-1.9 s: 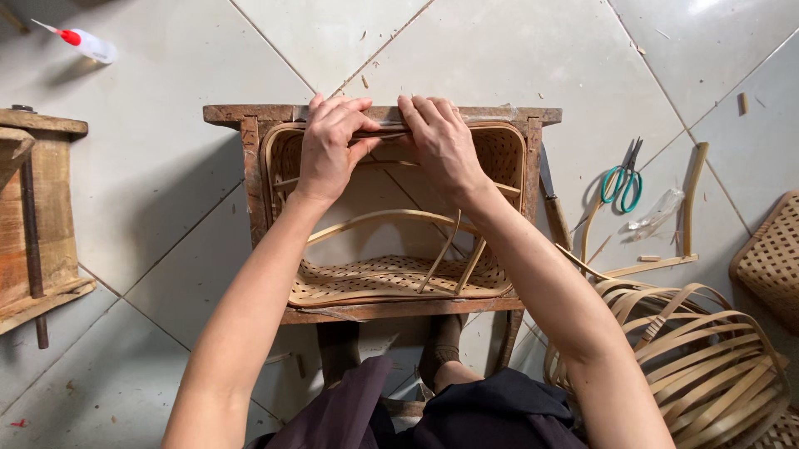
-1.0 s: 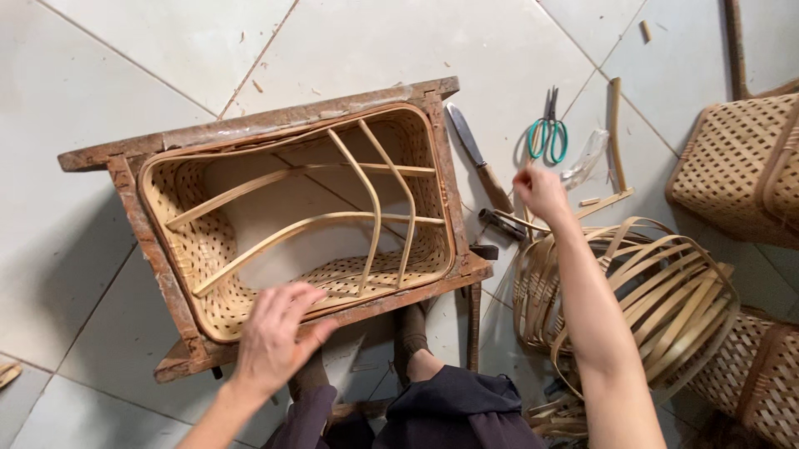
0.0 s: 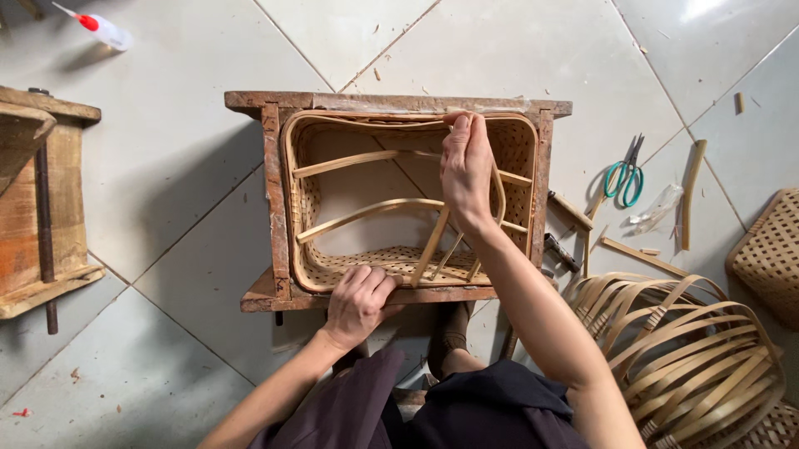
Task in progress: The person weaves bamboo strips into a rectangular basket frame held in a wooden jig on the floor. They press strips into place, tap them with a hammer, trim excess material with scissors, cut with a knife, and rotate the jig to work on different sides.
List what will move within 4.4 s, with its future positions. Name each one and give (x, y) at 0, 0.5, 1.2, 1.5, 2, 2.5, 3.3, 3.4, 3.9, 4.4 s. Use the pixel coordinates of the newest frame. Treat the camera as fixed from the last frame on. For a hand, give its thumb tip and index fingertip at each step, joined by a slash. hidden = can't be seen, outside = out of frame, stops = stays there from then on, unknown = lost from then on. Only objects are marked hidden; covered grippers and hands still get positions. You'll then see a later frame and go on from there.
short bamboo strip: (441, 222) (440, 214) (454, 209) (457, 206) (460, 202) (456, 197) stops
left hand: (401, 305)/(392, 280) (410, 306)/(390, 282) (424, 121)/(423, 106) (428, 112)/(424, 103) (431, 104)/(425, 98) (392, 107)/(387, 95) (377, 104)/(375, 88) (376, 105)/(374, 92) (368, 96)/(361, 90) (361, 83)/(356, 75)
right hand: (464, 111)/(444, 120) (461, 114)/(445, 125) (447, 126)/(459, 126) (447, 135)/(458, 129) (439, 145)/(448, 130) (434, 131)/(446, 96) (411, 104)/(408, 75) (413, 107)/(413, 89) (437, 116)/(429, 94) (591, 103)/(592, 93)

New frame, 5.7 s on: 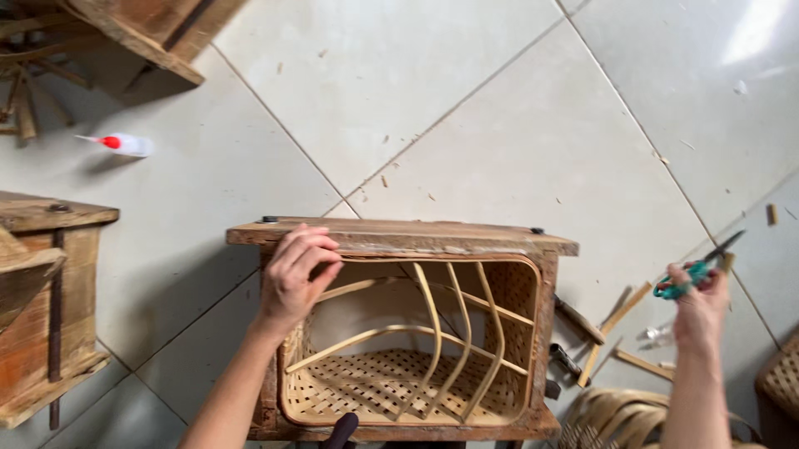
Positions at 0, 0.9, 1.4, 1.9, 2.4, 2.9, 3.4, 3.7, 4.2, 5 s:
teal-handled scissors: (690, 273) (441, 261) (442, 258) (480, 202) (469, 275) (434, 276) (426, 277) (522, 184) (576, 233) (576, 233)
left hand: (344, 261)/(336, 256) (340, 255)/(331, 252) (341, 254)/(332, 252) (346, 253)/(340, 244) (343, 256)/(338, 251) (345, 259)/(338, 257) (343, 264)/(333, 245) (350, 263)/(347, 244) (359, 259)/(359, 246) (331, 274)/(333, 261)
right hand: (670, 257)/(692, 251) (408, 271)/(439, 259) (412, 268)/(433, 253) (456, 204)/(451, 197) (452, 277)/(461, 254) (420, 277)/(437, 243) (409, 282)/(411, 244) (519, 178)/(525, 167) (574, 183)/(583, 169) (355, 272)/(348, 235)

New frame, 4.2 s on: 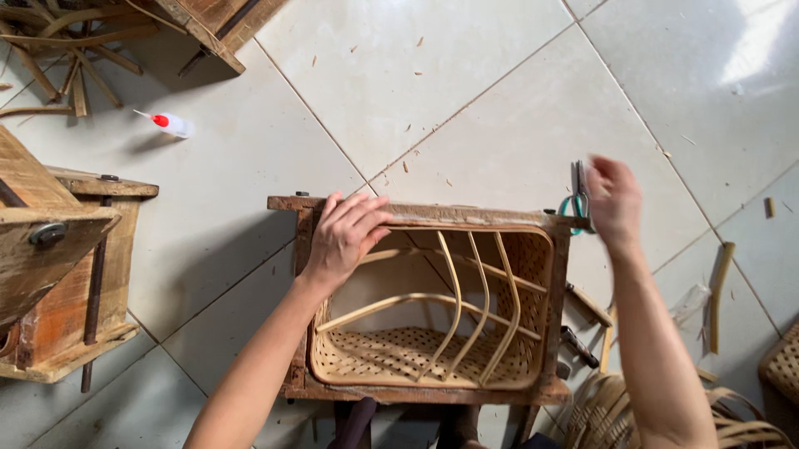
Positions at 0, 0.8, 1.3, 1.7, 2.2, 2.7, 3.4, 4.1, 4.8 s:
short bamboo strip: (608, 337) (608, 337) (608, 337) (616, 327) (539, 332) (428, 339) (433, 327) (426, 332) (419, 344)
left hand: (387, 232)/(388, 218) (362, 242)/(366, 228) (348, 261)/(349, 251) (344, 261)/(344, 252) (356, 260)/(356, 254) (381, 257)/(378, 249) (387, 256)/(382, 248) (387, 256)/(382, 252) (300, 291)/(302, 275)
right hand: (586, 165)/(593, 153) (389, 232)/(386, 195) (657, 297)/(656, 288) (641, 290)/(656, 290) (690, 269)/(691, 249) (438, 262)/(424, 262) (411, 260)/(419, 268) (398, 269)/(404, 263) (585, 369)/(586, 358)

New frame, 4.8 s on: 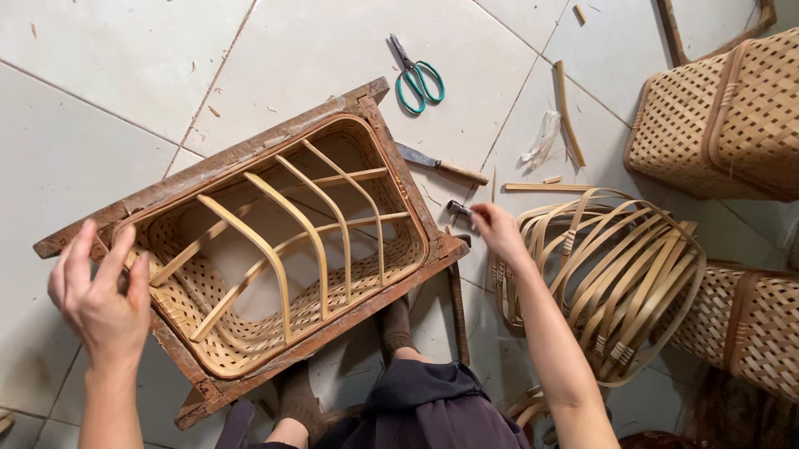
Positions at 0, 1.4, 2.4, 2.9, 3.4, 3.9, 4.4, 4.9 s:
claw hammer with wooden handle: (457, 297) (182, 201) (329, 135) (412, 120) (438, 161) (446, 194) (493, 258) (430, 299)
left hand: (143, 263)/(131, 243) (232, 310)/(174, 269) (200, 176)/(200, 169) (199, 179)/(196, 173) (196, 185)/(195, 176) (196, 186)/(195, 178) (202, 305)/(123, 277) (221, 332)/(177, 299)
right hand: (469, 211)/(469, 202) (242, 222)/(202, 184) (372, 191)/(364, 147) (425, 171)/(428, 131) (458, 211)/(462, 173) (466, 233)/(472, 198) (510, 306)/(512, 278) (468, 313)/(455, 289)

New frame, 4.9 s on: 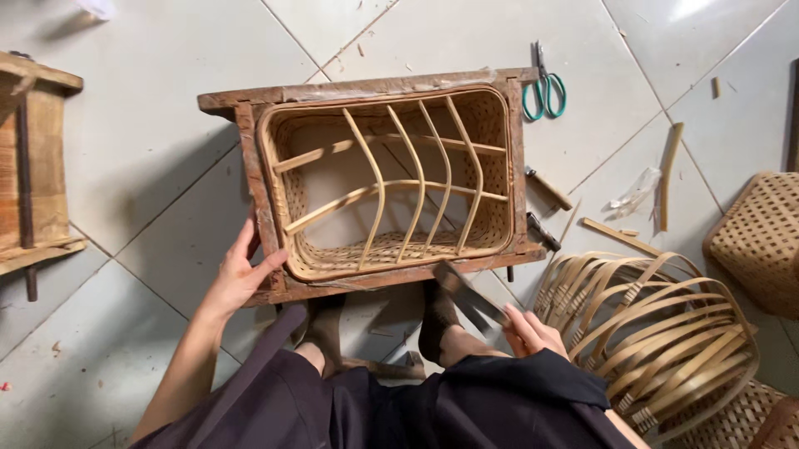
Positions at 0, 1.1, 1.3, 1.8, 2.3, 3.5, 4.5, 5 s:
claw hammer with wooden handle: (481, 303) (317, 275) (297, 239) (549, 57) (556, 111) (547, 113) stops
short bamboo strip: (479, 175) (479, 175) (479, 175) (479, 175) (479, 175) (469, 195) (431, 181) (419, 204)
short bamboo strip: (448, 178) (448, 178) (448, 178) (448, 178) (448, 178) (448, 178) (417, 202) (418, 205)
short bamboo strip: (421, 182) (421, 182) (421, 182) (421, 182) (421, 182) (421, 182) (403, 178) (416, 202)
left hand: (287, 254)/(259, 211) (237, 221)/(265, 199) (236, 220)/(265, 197) (329, 125)/(316, 76) (336, 147)/(328, 108) (332, 125)/(329, 111) (330, 129)/(317, 107) (333, 130)/(319, 103)
right hand: (510, 331)/(509, 302) (407, 286)/(366, 257) (380, 263)/(352, 227) (545, 132)/(568, 111) (543, 151)/(562, 141) (442, 139)/(454, 146) (399, 151)/(404, 143) (394, 142)/(393, 139)

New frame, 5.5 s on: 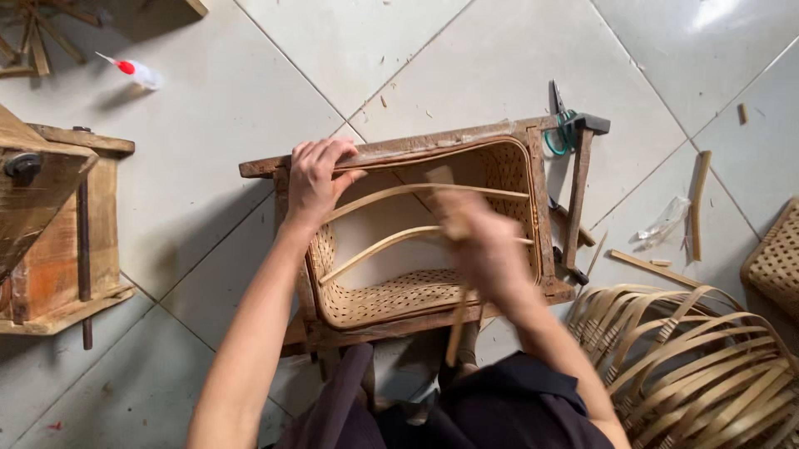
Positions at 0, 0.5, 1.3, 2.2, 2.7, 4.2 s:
knife with wooden handle: (561, 215) (561, 215) (555, 189) (452, 142) (430, 142) (504, 131)
short bamboo strip: (459, 274) (610, 179) hidden hidden hidden hidden
short bamboo strip: (457, 272) (608, 177) hidden hidden hidden hidden
short bamboo strip: (454, 269) (605, 175) hidden hidden hidden hidden
short bamboo strip: (453, 264) (604, 172) hidden hidden hidden hidden
left hand: (363, 176)/(353, 155) (392, 174)/(394, 162) (386, 198)/(402, 165) (413, 196)/(409, 179) (422, 200)/(417, 180) (393, 207)/(402, 173)
right hand: (442, 229)/(439, 201) (597, 168)/(613, 166) (547, 191)/(555, 183) (401, 166)/(373, 145) (379, 157)/(357, 139) (440, 146)/(453, 148)

